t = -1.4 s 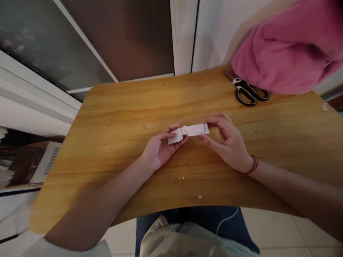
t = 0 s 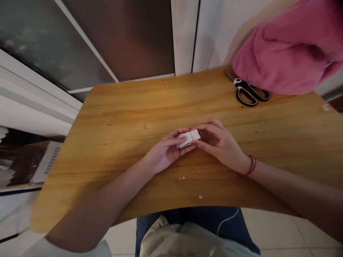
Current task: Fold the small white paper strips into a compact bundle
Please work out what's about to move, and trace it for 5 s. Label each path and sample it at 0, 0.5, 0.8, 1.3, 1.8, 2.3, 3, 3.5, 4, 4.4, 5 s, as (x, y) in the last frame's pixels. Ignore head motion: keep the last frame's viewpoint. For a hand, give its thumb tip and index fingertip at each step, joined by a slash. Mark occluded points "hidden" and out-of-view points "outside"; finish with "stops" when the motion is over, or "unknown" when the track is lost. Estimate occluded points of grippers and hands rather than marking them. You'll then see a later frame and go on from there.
left hand: (186, 138)/(189, 129) (184, 137)/(188, 130) (181, 135)/(184, 129) (177, 132)/(180, 129) (176, 133)/(179, 130) (177, 132)/(181, 132) (176, 132)/(179, 133) (179, 133)/(179, 140) (183, 134)/(186, 140) (183, 134)/(188, 135) (182, 136)/(185, 131)
right hand: (192, 141)/(193, 132) (193, 140)/(193, 131) (197, 136)/(197, 127) (203, 133)/(202, 122) (200, 136)/(200, 125) (197, 139)/(197, 128) stops

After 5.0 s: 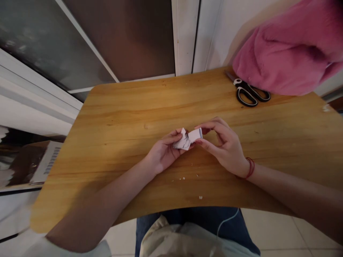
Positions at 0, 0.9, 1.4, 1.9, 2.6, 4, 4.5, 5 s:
stack of small white paper strips: (186, 139) (183, 137) (183, 139) (186, 141) (186, 141) (191, 145) stops
left hand: (183, 136)/(185, 131) (178, 131)/(180, 125) (179, 131)/(183, 126) (183, 135)/(190, 135) (187, 136)/(190, 132) (189, 142)/(194, 136) (190, 145)/(192, 134) (189, 144)/(190, 135)
right hand: (196, 141)/(196, 130) (196, 139)/(197, 128) (193, 144)/(192, 132) (190, 142)/(190, 132) (183, 154)/(186, 127) (189, 152)/(186, 140) (188, 151)/(185, 138) (190, 148)/(189, 139)

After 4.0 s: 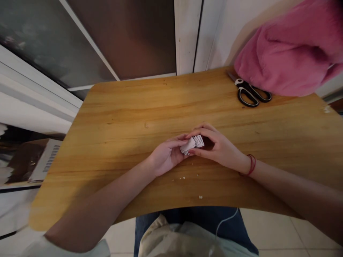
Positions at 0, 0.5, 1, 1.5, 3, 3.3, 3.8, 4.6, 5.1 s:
stack of small white paper strips: (192, 144) (192, 143) (192, 143) (191, 143) (190, 139) (193, 135) (191, 142) (187, 142) (187, 142)
left hand: (190, 141)/(195, 135) (192, 145)/(193, 134) (190, 143)/(191, 134) (190, 142)/(191, 133) (186, 139)/(189, 133) (185, 138)/(187, 132) (185, 134)/(192, 135) (186, 138)/(189, 133) (186, 138)/(190, 134)
right hand: (190, 151)/(187, 140) (189, 150)/(186, 137) (191, 147)/(191, 138) (189, 150)/(189, 138) (194, 142)/(193, 133) (200, 136)/(199, 126) (192, 144)/(190, 134) (194, 142)/(191, 133) (201, 137)/(194, 136)

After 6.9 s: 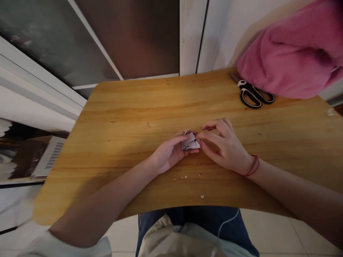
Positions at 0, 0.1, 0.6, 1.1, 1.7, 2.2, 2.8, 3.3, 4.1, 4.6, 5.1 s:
stack of small white paper strips: (190, 142) (190, 142) (191, 142) (191, 141) (190, 140) (189, 140) (189, 143) (191, 141) (190, 140) (191, 142) (195, 149)
left hand: (189, 136)/(194, 133) (190, 137)/(196, 134) (189, 145)/(195, 136) (191, 149)/(196, 135) (191, 143)/(197, 134) (189, 140)/(195, 131) (190, 140)/(195, 132) (191, 141)/(197, 133) (190, 146)/(198, 132) (193, 137)/(199, 134) (201, 139)/(206, 143)
right hand: (201, 143)/(196, 139) (201, 144)/(196, 140) (199, 147)/(192, 140) (200, 145)/(191, 138) (204, 141)/(198, 138) (197, 147)/(191, 138) (198, 147)/(192, 146) (205, 144)/(199, 148) (200, 140)/(204, 141) (199, 143)/(207, 153) (201, 157)/(225, 170)

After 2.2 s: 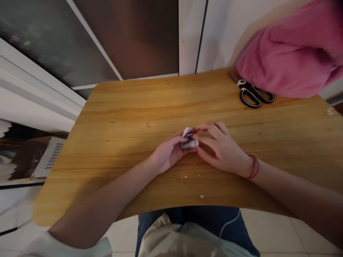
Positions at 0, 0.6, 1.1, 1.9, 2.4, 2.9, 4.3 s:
stack of small white paper strips: (189, 140) (189, 143) (190, 141) (190, 140) (190, 142) (195, 149) (192, 143)
left hand: (189, 140)/(195, 131) (189, 140)/(195, 132) (191, 141)/(197, 133) (189, 146)/(197, 132) (193, 137)/(199, 134) (201, 139)/(206, 143) (194, 139)/(197, 136)
right hand: (197, 147)/(191, 138) (198, 147)/(192, 146) (204, 144)/(199, 148) (200, 140)/(203, 141) (198, 143)/(207, 153) (201, 158)/(225, 171) (197, 142)/(194, 135)

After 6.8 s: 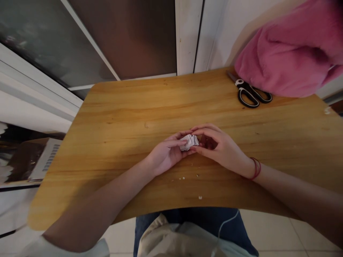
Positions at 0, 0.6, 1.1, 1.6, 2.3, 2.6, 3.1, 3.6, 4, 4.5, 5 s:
stack of small white paper strips: (189, 142) (189, 143) (192, 138) (192, 136) (189, 140) (192, 137) (190, 141) (189, 142) (189, 143) (188, 140) (189, 135)
left hand: (188, 142)/(192, 132) (188, 141)/(192, 133) (186, 140)/(189, 131) (184, 137)/(190, 131) (183, 135)/(189, 133) (185, 136)/(189, 131) (182, 131)/(192, 132) (184, 131)/(194, 132) (184, 132)/(195, 131) (181, 132)/(190, 130) (182, 134)/(187, 129)
right hand: (192, 147)/(190, 137) (193, 147)/(190, 137) (197, 141)/(197, 130) (201, 137)/(200, 127) (196, 143)/(194, 132) (199, 139)/(198, 128) (193, 143)/(191, 133) (189, 146)/(189, 132) (191, 147)/(189, 136) (196, 141)/(193, 132) (200, 137)/(198, 127)

